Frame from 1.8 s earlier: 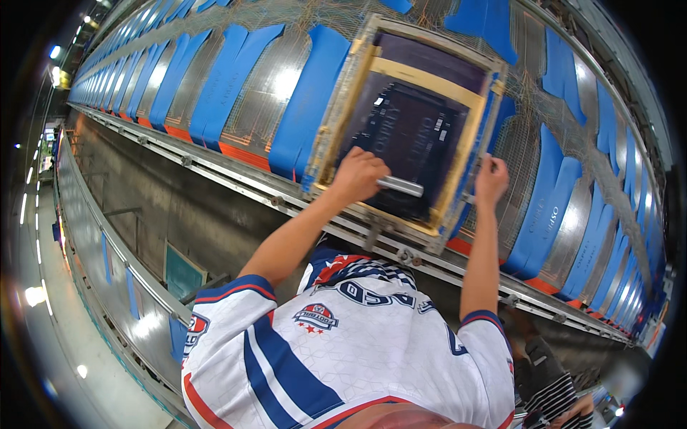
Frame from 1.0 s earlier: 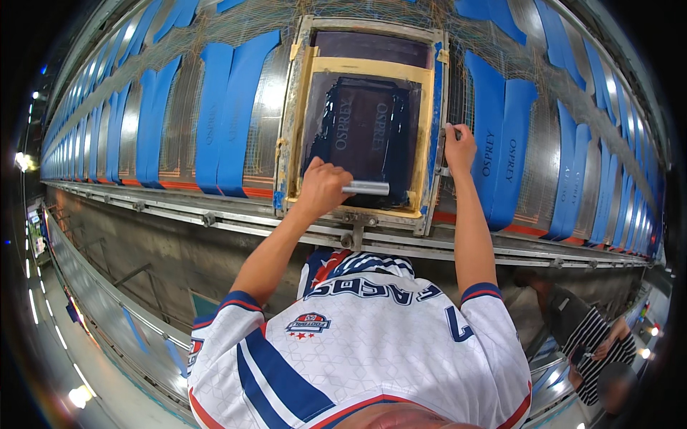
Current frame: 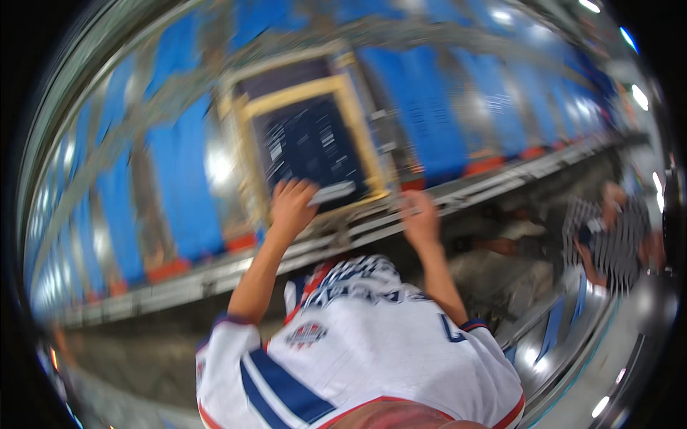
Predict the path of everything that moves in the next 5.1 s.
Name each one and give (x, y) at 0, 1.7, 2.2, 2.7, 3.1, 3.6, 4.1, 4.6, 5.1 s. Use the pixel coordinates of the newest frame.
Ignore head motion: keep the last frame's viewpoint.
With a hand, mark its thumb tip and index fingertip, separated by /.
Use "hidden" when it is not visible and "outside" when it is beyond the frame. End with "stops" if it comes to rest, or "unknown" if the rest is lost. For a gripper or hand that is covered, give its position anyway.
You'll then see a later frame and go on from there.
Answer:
metal-handled squeegee: (327, 194) hidden hidden hidden hidden hidden (325, 184) (322, 173) (324, 179)
clear plastic cup of dark ink: hidden (544, 212) (544, 212) (544, 212) (543, 211) (540, 184) (390, 131) (278, 247) (268, 232)
small white ink spatula: hidden (514, 164) (508, 178) (501, 187) (497, 175) (483, 139) (314, 93) (253, 244) (252, 237)
left hand: (310, 205)/(310, 194) (522, 144)/(524, 129) (512, 166)/(514, 160) (504, 181)/(525, 174) (492, 176)/(501, 172) (483, 144)/(485, 136) (329, 102)/(313, 98) (258, 241)/(253, 242) (255, 237)/(253, 234)
right hand: (397, 204)/(399, 195) (329, 195)/(321, 195) (328, 199)/(323, 201) (327, 197)/(321, 200) (329, 194)/(322, 195) (336, 192)/(326, 193) (336, 186)/(329, 175) (333, 174)/(327, 161) (330, 177)/(325, 168)

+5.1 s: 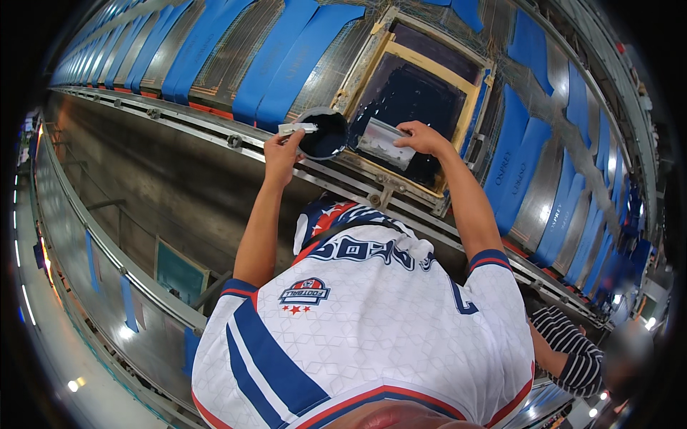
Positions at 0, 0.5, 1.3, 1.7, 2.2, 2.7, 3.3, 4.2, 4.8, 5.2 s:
metal-handled squeegee: (388, 144) (435, 131) (460, 141) (453, 150) (442, 143) (453, 130) (432, 139) (410, 158) (445, 121) (439, 138)
clear plastic cup of dark ink: (321, 133) (351, 120) (398, 126) (387, 116) (372, 122) (351, 130) (363, 119) (338, 121) (372, 121) (395, 115)
small white ink spatula: (297, 129) (331, 110) (388, 111) (381, 102) (367, 103) (346, 107) (337, 107) (303, 118) (349, 109) (378, 100)
left hand: (301, 131)/(300, 128) (335, 113)/(332, 105) (392, 116)/(390, 124) (383, 106)/(387, 118) (370, 107)/(375, 118) (348, 112)/(351, 121) (341, 108)/(345, 108) (307, 118)/(311, 118) (352, 111)/(350, 112) (380, 105)/(379, 113)
right hand: (394, 146)/(396, 137) (440, 143)/(442, 133) (453, 158)/(466, 147) (450, 154)/(463, 146) (436, 146)/(451, 137) (451, 132)/(457, 122) (445, 148)/(447, 130) (416, 164)/(412, 145) (445, 138)/(449, 122) (445, 144)/(448, 134)

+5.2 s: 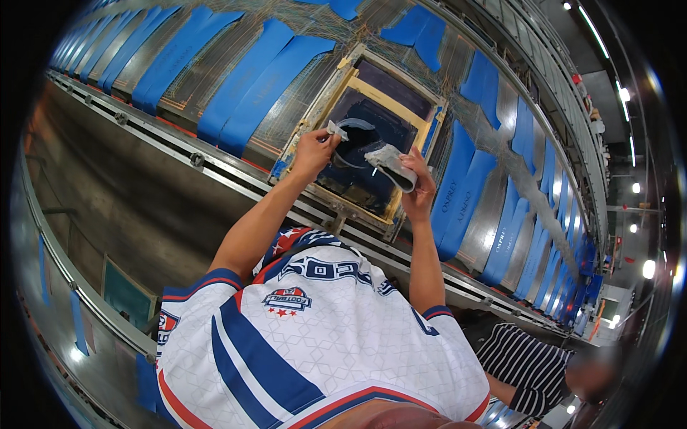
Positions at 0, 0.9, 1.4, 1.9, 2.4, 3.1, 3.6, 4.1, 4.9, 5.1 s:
metal-handled squeegee: (392, 167) (411, 150) (399, 156) (400, 198) (407, 197) stops
clear plastic cup of dark ink: (355, 144) (343, 151) (339, 149) (321, 161) (343, 176) (336, 204) (349, 189) (340, 167) (336, 141) (351, 123)
small white ink spatula: (337, 131) (323, 139) (314, 129) (299, 147) (325, 157) (359, 193) (350, 168) (367, 187) (364, 165) (384, 128)
left hand: (339, 136)/(337, 143) (323, 141)/(325, 148) (317, 134)/(319, 140) (303, 150)/(306, 146) (328, 164)/(332, 153) (328, 179)/(343, 178) (320, 154)/(355, 165) (315, 141)/(334, 139) (312, 117)/(336, 126) (336, 92)/(354, 99)
right hand: (397, 173)/(401, 164) (401, 163)/(409, 152) (407, 173)/(409, 164) (402, 203)/(407, 198) (387, 179)/(396, 165) (366, 187)/(367, 180) (370, 171)/(368, 164) (381, 193)/(382, 192) (372, 166)/(375, 168) (393, 137)/(393, 135)

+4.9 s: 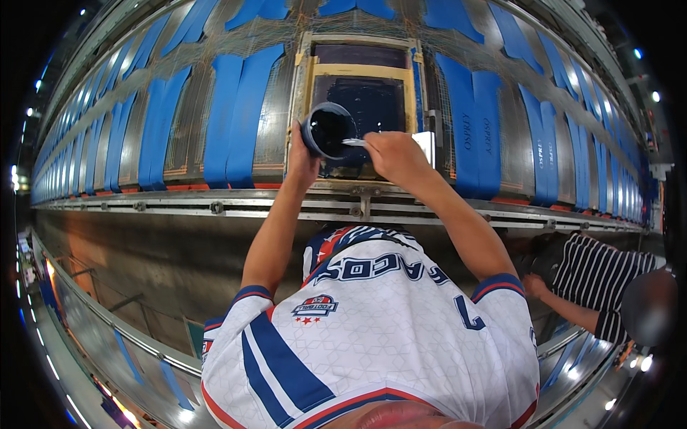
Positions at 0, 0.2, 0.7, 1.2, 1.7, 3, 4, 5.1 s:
clear plastic cup of dark ink: (328, 131) (340, 106) (373, 96) (379, 82) (398, 87) (349, 101) (546, 259) (573, 300)
small white ink spatula: (357, 143) (359, 98) (393, 114) (392, 87) (384, 105) hidden (514, 261) (559, 298)
left hand: (294, 122)/(322, 117) (302, 89)/(324, 86) (359, 79)/(362, 68) (358, 59)/(366, 47) (371, 69)/(380, 53) (318, 101)/(341, 94) (538, 223)/(546, 252) (566, 269)/(563, 289)
right hand: (366, 140)/(369, 140) (373, 102)/(372, 100) (403, 117)/(402, 117) (400, 102)/(402, 94) (391, 115)/(393, 111) (356, 120)/(358, 116) (574, 268)/(567, 265) (468, 358)/(466, 353)

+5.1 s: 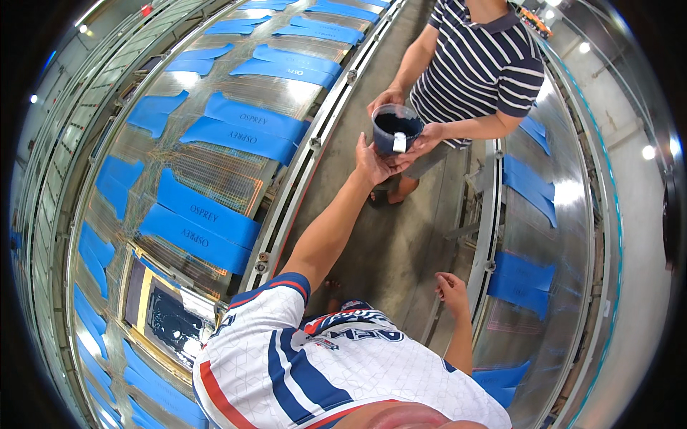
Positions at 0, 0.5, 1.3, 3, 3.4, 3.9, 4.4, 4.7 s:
metal-handled squeegee: (209, 332) (209, 332) (170, 348) (134, 339) (117, 325) (143, 357) (128, 347) (117, 328)
clear plastic cup of dark ink: (396, 131) (371, 46) hidden hidden hidden hidden hidden hidden
left hand: (361, 130)/(391, 133) (308, 255)/(331, 242) (215, 350)/(203, 339) (172, 334)/(164, 334) (156, 317)/(149, 315) (188, 338)/(182, 340) (170, 327)/(164, 329) (152, 312)/(147, 313)
right hand: (439, 275)/(435, 275) (368, 239)/(365, 239) (213, 304)/(220, 292) (173, 277)/(178, 267) (160, 306)/(156, 298) (193, 322)/(188, 320) (174, 312)/(170, 308) (157, 301)/(153, 295)

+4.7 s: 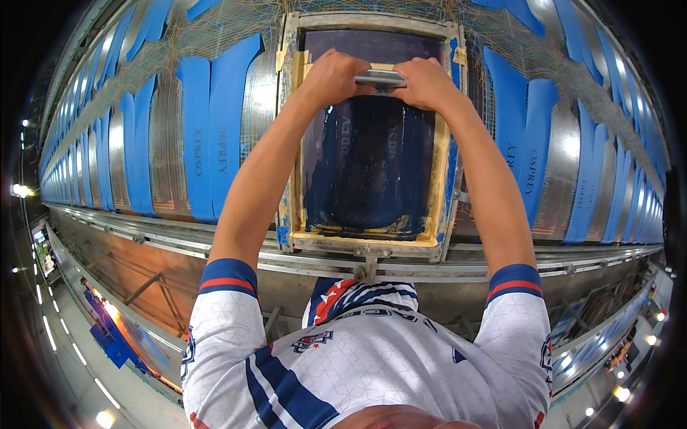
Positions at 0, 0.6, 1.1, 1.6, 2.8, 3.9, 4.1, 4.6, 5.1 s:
screen printing frame with yellow tape: (368, 135) (368, 135) (368, 135) (368, 135) (301, 125) (230, 135) stops
metal-handled squeegee: (377, 79) (372, 205) (379, 116) (378, 110) (297, 194) (227, 200) (226, 142) (224, 94) (228, 193)
left hand: (371, 88)/(362, 76) (363, 208)/(358, 203) (372, 125)/(363, 116) (371, 118)/(364, 107) (283, 198)/(279, 189) (216, 205)/(214, 195) (217, 148)/(213, 140) (221, 103)/(215, 94) (221, 194)/(216, 188)
right hand: (393, 92)/(397, 80) (391, 208)/(392, 201) (399, 127)/(404, 117) (396, 120)/(400, 110) (403, 117)/(408, 116) (317, 114)/(328, 118) (315, 116)/(325, 120) (231, 101)/(242, 89) (246, 197)/(240, 189)

